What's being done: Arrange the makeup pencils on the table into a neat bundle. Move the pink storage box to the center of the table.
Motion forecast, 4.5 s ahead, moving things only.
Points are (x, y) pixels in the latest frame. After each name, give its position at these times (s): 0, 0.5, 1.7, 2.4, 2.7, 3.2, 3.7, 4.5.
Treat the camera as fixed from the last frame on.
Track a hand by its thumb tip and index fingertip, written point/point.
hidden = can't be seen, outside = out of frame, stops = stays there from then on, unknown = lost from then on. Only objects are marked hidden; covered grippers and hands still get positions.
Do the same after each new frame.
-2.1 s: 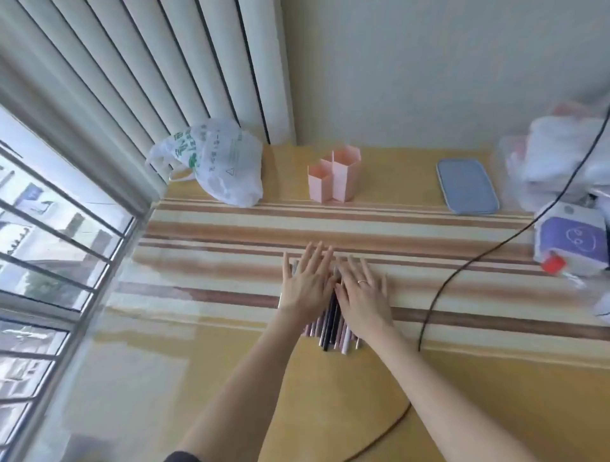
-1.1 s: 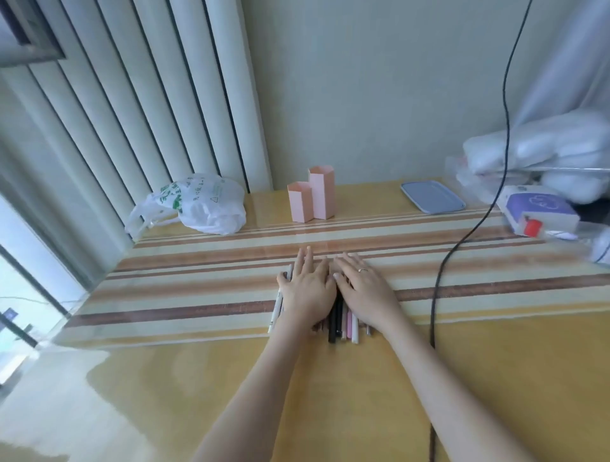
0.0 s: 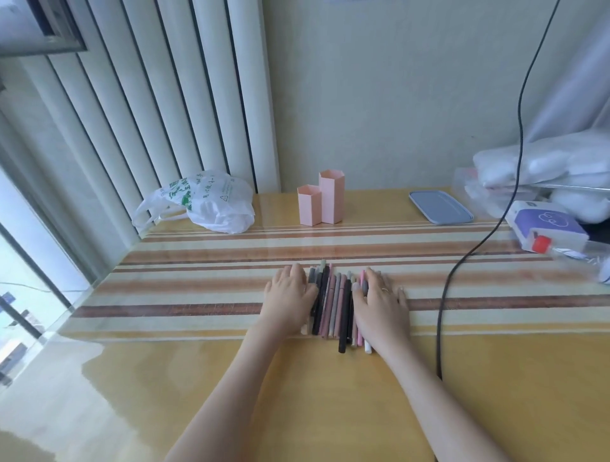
pink hexagonal storage box: (322, 200) (322, 200) (322, 200) (322, 199) (318, 199) (304, 258) (289, 273) (305, 259)
bundle of makeup pencils: (336, 306) (347, 310) (386, 334) (385, 341) (386, 337) (381, 335) (412, 325) (412, 325)
white pencil with gray cap: hidden hidden hidden (351, 345) (351, 345) (351, 345) (344, 347) (348, 267)
left hand: (309, 281)/(305, 286) (346, 285)/(342, 263) (363, 285)/(350, 268) (327, 210)/(290, 187) (320, 206)/(309, 191) (306, 272)/(276, 257) (290, 305)/(257, 281) (304, 286)/(282, 248)
right hand: (358, 282)/(368, 264) (354, 273)/(349, 264) (381, 278)/(385, 260) (338, 293)/(347, 260) (336, 294)/(345, 264) (337, 295)/(346, 270) (328, 318)/(328, 312) (362, 256)/(379, 239)

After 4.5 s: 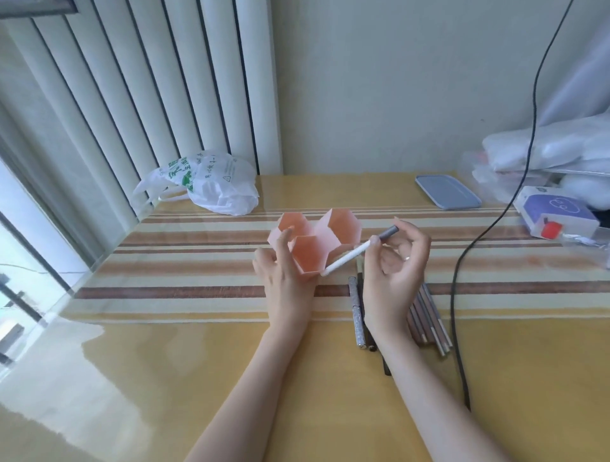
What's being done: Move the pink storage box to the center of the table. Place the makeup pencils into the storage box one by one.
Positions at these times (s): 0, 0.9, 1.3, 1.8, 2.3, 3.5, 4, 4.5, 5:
pink hexagonal storage box: (314, 242) (318, 237) (297, 234) (298, 234) (294, 232) (302, 234) (278, 228) (283, 230) (285, 230)
white pencil with gray cap: (360, 251) (321, 256) (315, 258) (315, 258) (309, 253) (309, 264) (295, 248) (303, 251) (305, 251)
silver patterned pencil: (356, 312) (356, 312) (356, 312) (359, 319) (333, 265) (312, 255) (287, 249) (292, 251) (295, 252)
brown pencil with gold cap: hidden hidden hidden hidden (328, 252) (328, 252) (328, 252) (327, 252) (327, 266)
left hand: (313, 269)/(291, 230) (330, 265)/(302, 235) (299, 270)/(281, 234) (305, 266)/(281, 234) (314, 256)/(274, 235) (309, 267)/(285, 234) (297, 252)/(258, 232) (294, 257)/(265, 233) (296, 260)/(267, 232)
right hand: (376, 239)/(395, 222) (339, 251)/(336, 251) (342, 275)/(346, 263) (335, 266)/(338, 251) (338, 255)/(330, 239) (326, 252)/(332, 258) (342, 264)/(326, 236) (315, 274)/(322, 275) (335, 276)/(328, 255)

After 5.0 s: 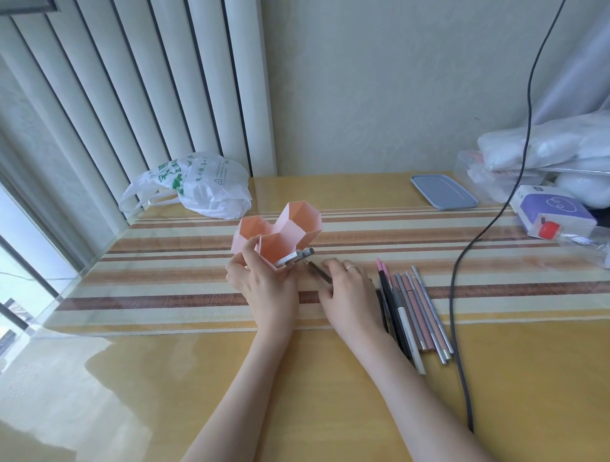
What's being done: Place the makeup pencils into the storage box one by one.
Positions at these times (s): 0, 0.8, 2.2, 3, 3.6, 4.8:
pink hexagonal storage box: (278, 235) (280, 236) (299, 240) (294, 239) stops
white pencil with gray cap: (299, 256) (302, 257) (316, 266) hidden hidden hidden
silver patterned pencil: (289, 258) (290, 259) hidden (312, 261) (313, 261) (307, 260)
brown pencil with gold cap: (322, 273) (310, 276) (341, 251) (305, 256) stops
black pencil with gold cap: hidden (367, 347) (367, 347) (367, 347) (367, 347) (329, 266)
left hand: (291, 265)/(260, 237) (291, 269)/(261, 238) (306, 273)/(284, 237) (305, 269)/(278, 238) stops
right hand: (331, 281)/(324, 260) (325, 290)/(312, 269) (359, 236)/(383, 238) (335, 248)/(324, 239) (352, 275)/(353, 252) (345, 246)/(345, 226)

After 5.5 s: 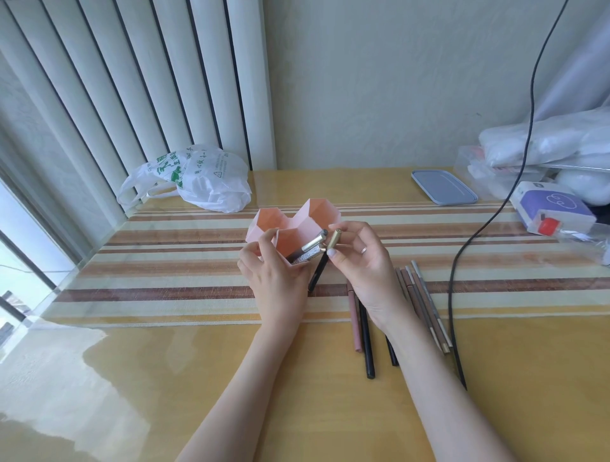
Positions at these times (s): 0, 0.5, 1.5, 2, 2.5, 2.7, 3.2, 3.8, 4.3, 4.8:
black pencil with gold cap: (324, 261) (333, 252) (315, 250) (306, 255) (305, 254) (305, 254) (304, 254) (301, 249) stops
dusty pink pencil: (355, 317) (355, 317) (355, 317) (355, 317) (351, 330) (331, 295) (331, 249) (307, 255) stops
long black pencil: (366, 338) (366, 338) (366, 338) (366, 338) (366, 338) (366, 338) (366, 338) (366, 338) (366, 338) (342, 320)
right hand: (329, 252)/(330, 232) (342, 240)/(355, 210) (331, 244)/(340, 246) (367, 260)/(359, 237) (335, 280)/(335, 278) (340, 253)/(338, 249) (364, 231)/(367, 218) (320, 250)/(323, 254) (316, 287)/(322, 272) (334, 265)/(325, 269)

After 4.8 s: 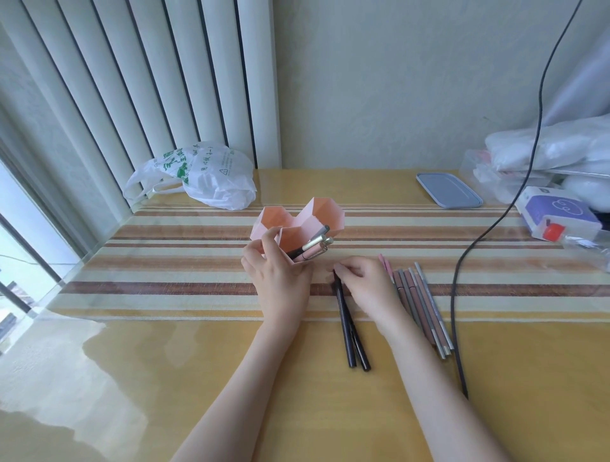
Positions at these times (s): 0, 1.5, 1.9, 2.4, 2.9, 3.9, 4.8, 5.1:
pink hexagonal storage box: (297, 229) (281, 225) (277, 223) (299, 227) (301, 228) (301, 228) (311, 229) (314, 230)
white pencil with gray cap: hidden (288, 225) (281, 222) (304, 233) (307, 234) (307, 234) (319, 240) (324, 242)
dusty pink pencil: (310, 251) (282, 238) (272, 238) (283, 247) (285, 248) (285, 248) (299, 251) (303, 254)
long black pencil: (344, 319) (328, 271) (334, 253) (344, 263) (349, 254) (344, 257) (390, 226) (402, 223)
left hand: (306, 260)/(279, 229) (299, 251)/(263, 231) (300, 245)/(256, 229) (314, 251)/(279, 226) (317, 253)/(282, 228) (318, 253)/(283, 226) (326, 253)/(293, 222) (326, 255)/(297, 223)
right hand: (337, 265)/(328, 268) (347, 265)/(329, 258) (349, 256)/(331, 252) (341, 253)/(338, 220) (348, 243)/(360, 204) (343, 245)/(359, 213) (412, 222)/(438, 216) (426, 222)/(452, 222)

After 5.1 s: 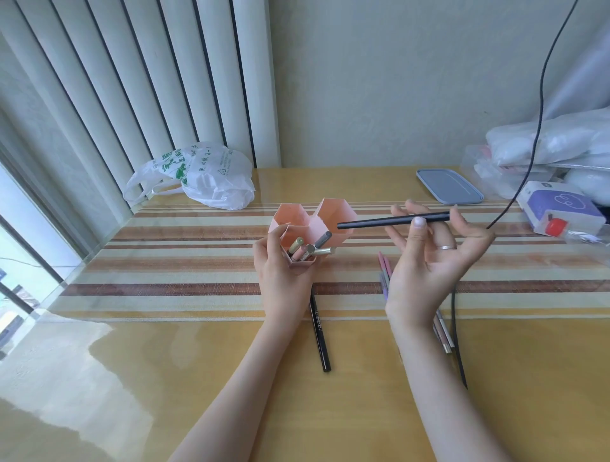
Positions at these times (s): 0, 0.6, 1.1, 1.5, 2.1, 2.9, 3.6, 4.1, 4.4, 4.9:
pink hexagonal storage box: (312, 229) (312, 229) (309, 229) (297, 227) (308, 229) (313, 231) stops
dusty pink pencil: (298, 253) (300, 254) (299, 253) (283, 247) (294, 254) stops
long black pencil: (394, 221) (383, 222) (319, 240) (303, 231) (313, 240) (320, 246) stops
glossy black pencil: (319, 329) (319, 329) (319, 329) (316, 324) (387, 227) (344, 240) (349, 243) stops
thin purple brow brush: hidden hidden hidden (389, 302) (389, 302) (389, 302) (389, 302) (389, 302) (379, 326) (388, 334)
left hand: (324, 254)/(294, 222) (321, 256)/(296, 224) (312, 261)/(296, 223) (307, 256)/(276, 224) (309, 260)/(291, 223) (312, 267)/(294, 225) stops
right hand: (423, 219)/(449, 219) (412, 220)/(438, 217) (345, 234)/(333, 227) (293, 307)/(307, 271) (400, 223)/(445, 210) (368, 230)/(361, 234) (387, 271)/(381, 261) (375, 254)/(377, 253) (356, 283)/(368, 278) (357, 284)/(381, 269)

